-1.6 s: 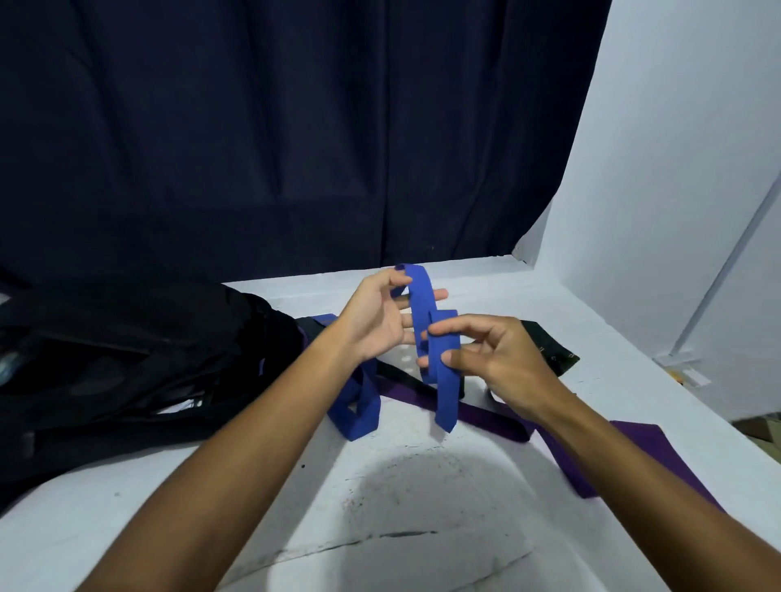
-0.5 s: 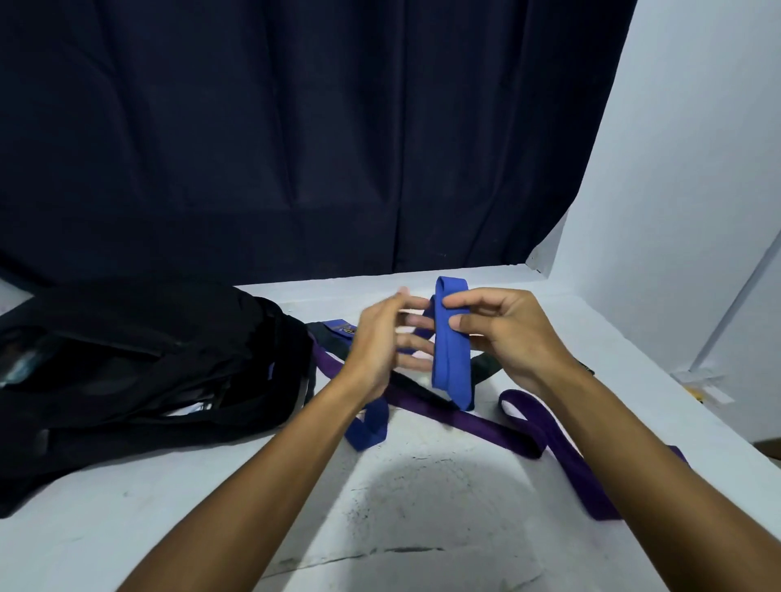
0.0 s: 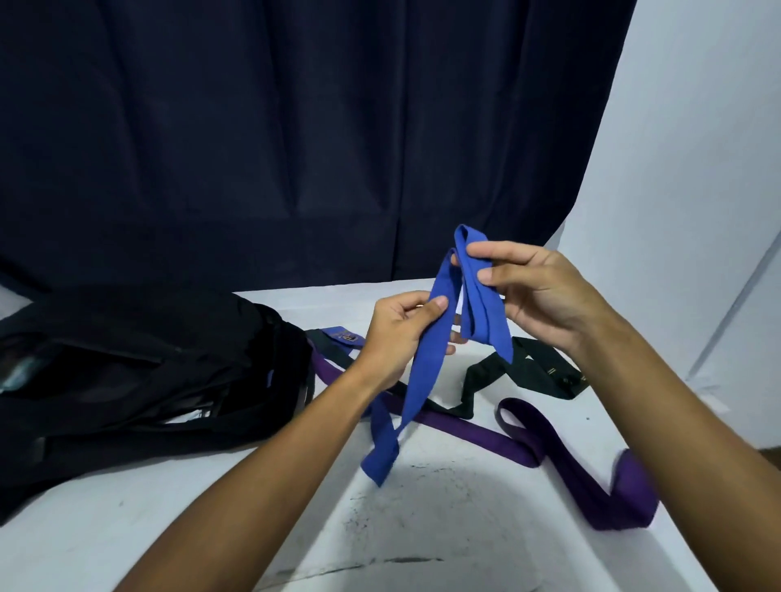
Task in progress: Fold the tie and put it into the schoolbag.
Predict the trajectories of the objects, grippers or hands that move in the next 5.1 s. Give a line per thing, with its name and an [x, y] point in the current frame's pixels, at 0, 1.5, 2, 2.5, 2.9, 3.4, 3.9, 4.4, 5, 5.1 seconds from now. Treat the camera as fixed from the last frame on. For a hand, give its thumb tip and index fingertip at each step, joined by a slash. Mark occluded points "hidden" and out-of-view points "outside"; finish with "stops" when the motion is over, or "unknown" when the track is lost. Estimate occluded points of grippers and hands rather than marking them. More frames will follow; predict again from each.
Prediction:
blue necktie: [461, 305] [441, 339] [452, 328] [466, 301] [436, 359] [443, 345] [440, 340] [447, 346] [468, 314] [466, 318]
left hand: [441, 300]/[453, 307] [461, 350]/[464, 288] [460, 344]/[439, 302] [423, 333]/[466, 357] [406, 292]/[420, 294] [425, 296]/[448, 302] [462, 360]/[456, 305] [466, 344]/[462, 306] [446, 329]/[453, 332] [443, 322]/[453, 319]
right hand: [477, 280]/[463, 251] [445, 311]/[441, 288] [454, 303]/[451, 279] [469, 283]/[467, 254] [441, 364]/[433, 337] [443, 334]/[436, 308] [435, 335]/[426, 314] [439, 331]/[433, 311] [476, 288]/[462, 264] [473, 299]/[460, 272]

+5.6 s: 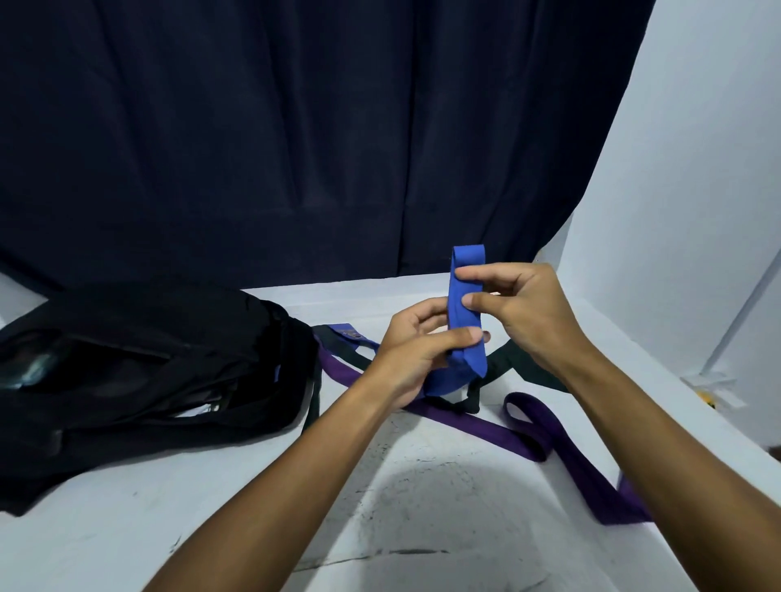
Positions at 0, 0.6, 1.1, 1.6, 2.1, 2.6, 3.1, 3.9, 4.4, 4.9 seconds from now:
blue necktie: [465, 317] [460, 316] [483, 261] [493, 219] [485, 257] [439, 328] [448, 317] [423, 383] [429, 369] [426, 372]
left hand: [475, 334]/[473, 308] [468, 336]/[466, 291] [431, 295]/[476, 336] [417, 306]/[437, 342] [403, 243]/[450, 253] [412, 238]/[452, 274] [407, 273]/[443, 323] [390, 286]/[425, 311] [404, 306]/[437, 324] [440, 380]/[443, 324]
right hand: [467, 298]/[458, 268] [463, 301]/[454, 277] [488, 226]/[490, 199] [503, 170]/[506, 144] [483, 236]/[482, 208] [447, 321]/[439, 298] [448, 288]/[445, 263] [424, 387]/[418, 362] [431, 349]/[426, 326] [422, 352]/[415, 331]

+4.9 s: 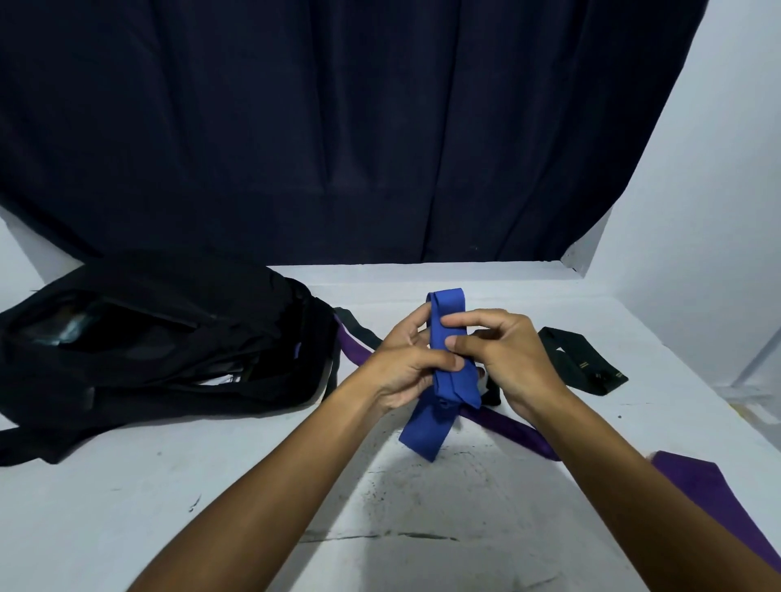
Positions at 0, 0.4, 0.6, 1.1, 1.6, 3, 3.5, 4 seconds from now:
blue necktie: [449, 360] [465, 337] [464, 297] [469, 273] [454, 299] [432, 336] [438, 324] [433, 317]
left hand: [463, 370]/[470, 313] [401, 273]/[416, 279] [429, 257]/[463, 262] [450, 267]/[471, 264] [473, 291]/[474, 258] [392, 235]/[419, 252] [456, 320]/[454, 262] [452, 307]/[453, 270]
right hand: [447, 340]/[441, 319] [464, 309]/[458, 288] [472, 260]/[464, 239] [483, 230]/[476, 209] [457, 263]/[452, 240] [443, 342]/[437, 317] [439, 303]/[434, 278] [435, 301]/[432, 276]

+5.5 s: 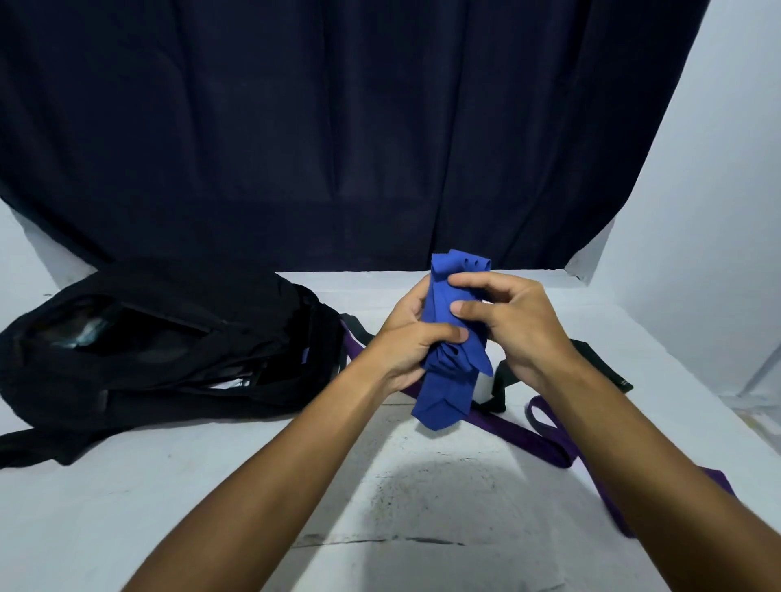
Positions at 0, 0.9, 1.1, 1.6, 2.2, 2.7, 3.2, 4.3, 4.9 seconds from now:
blue necktie: [451, 336] [431, 366] [428, 362] [417, 367] [349, 382] [184, 379] [90, 339] [152, 305] hidden
black backpack: [168, 348] [168, 348] [168, 348] [168, 348] [168, 348] [168, 348] [155, 350] [124, 339] [121, 349]
left hand: [466, 335]/[472, 281] [391, 302]/[440, 317] [423, 318]/[451, 319] [432, 388]/[434, 330] [366, 402]/[363, 339] [121, 314]/[127, 298] [144, 271]/[166, 267] [125, 242]/[146, 238] [251, 310]/[278, 282]
right hand: [451, 307]/[448, 277] [438, 357]/[436, 329] [432, 348]/[428, 322] [423, 358]/[411, 335] [352, 379]/[335, 353] [197, 383]/[192, 346] [87, 332]/[113, 311] [151, 299]/[165, 275] [262, 377]/[250, 358]

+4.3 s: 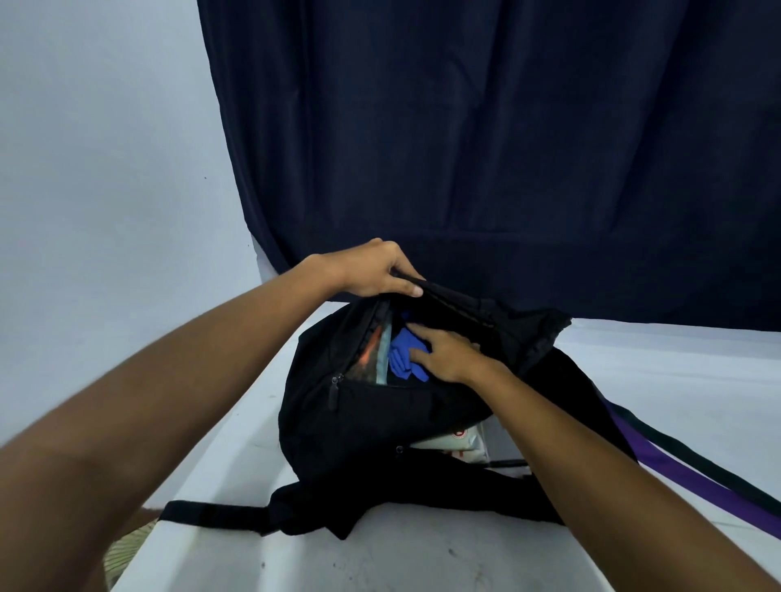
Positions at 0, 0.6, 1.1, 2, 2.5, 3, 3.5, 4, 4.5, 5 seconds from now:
blue necktie: [406, 355] hidden hidden hidden hidden hidden hidden [532, 387] stops
dark green necktie: [696, 461] [696, 461] [696, 461] outside outside outside outside [760, 393] outside outside
black backpack: [427, 409] [531, 454] outside stops
purple necktie: [702, 488] [702, 488] [702, 488] outside outside stops
left hand: [419, 291]/[429, 285] [626, 404]/[598, 353] outside outside outside outside outside [764, 297]/[729, 321] outside outside
right hand: [407, 348]/[408, 319] [642, 498]/[606, 462] outside outside outside outside outside outside outside outside

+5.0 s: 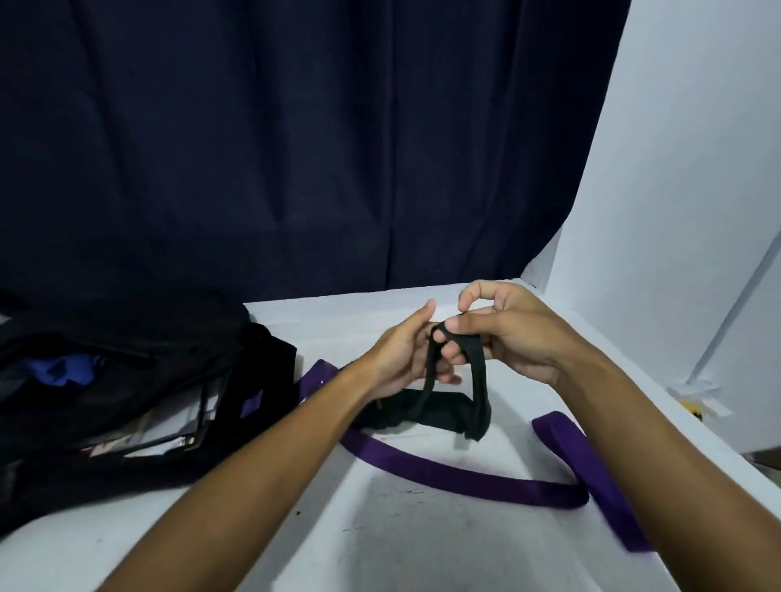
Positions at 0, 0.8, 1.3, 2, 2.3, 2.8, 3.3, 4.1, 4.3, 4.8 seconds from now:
dark green necktie: [458, 378] [442, 357] [410, 361] [410, 353] [410, 350] [413, 352] [415, 323] [405, 358] [401, 363] [397, 363]
left hand: [438, 302]/[439, 351] [398, 299]/[428, 323] [404, 321]/[417, 323] [417, 327]/[389, 292] [417, 325]/[373, 274] [423, 336]/[365, 282] [397, 337]/[418, 371] [395, 301]/[417, 310] [413, 360]/[411, 304] [407, 373]/[402, 291]
right hand: [446, 327]/[458, 310] [434, 299]/[435, 273] [420, 290]/[430, 254] [420, 282]/[446, 255] [413, 301]/[401, 287] [409, 292]/[403, 275] [421, 269]/[417, 249] [407, 344]/[394, 320] [398, 346]/[385, 321] [388, 350]/[376, 325]

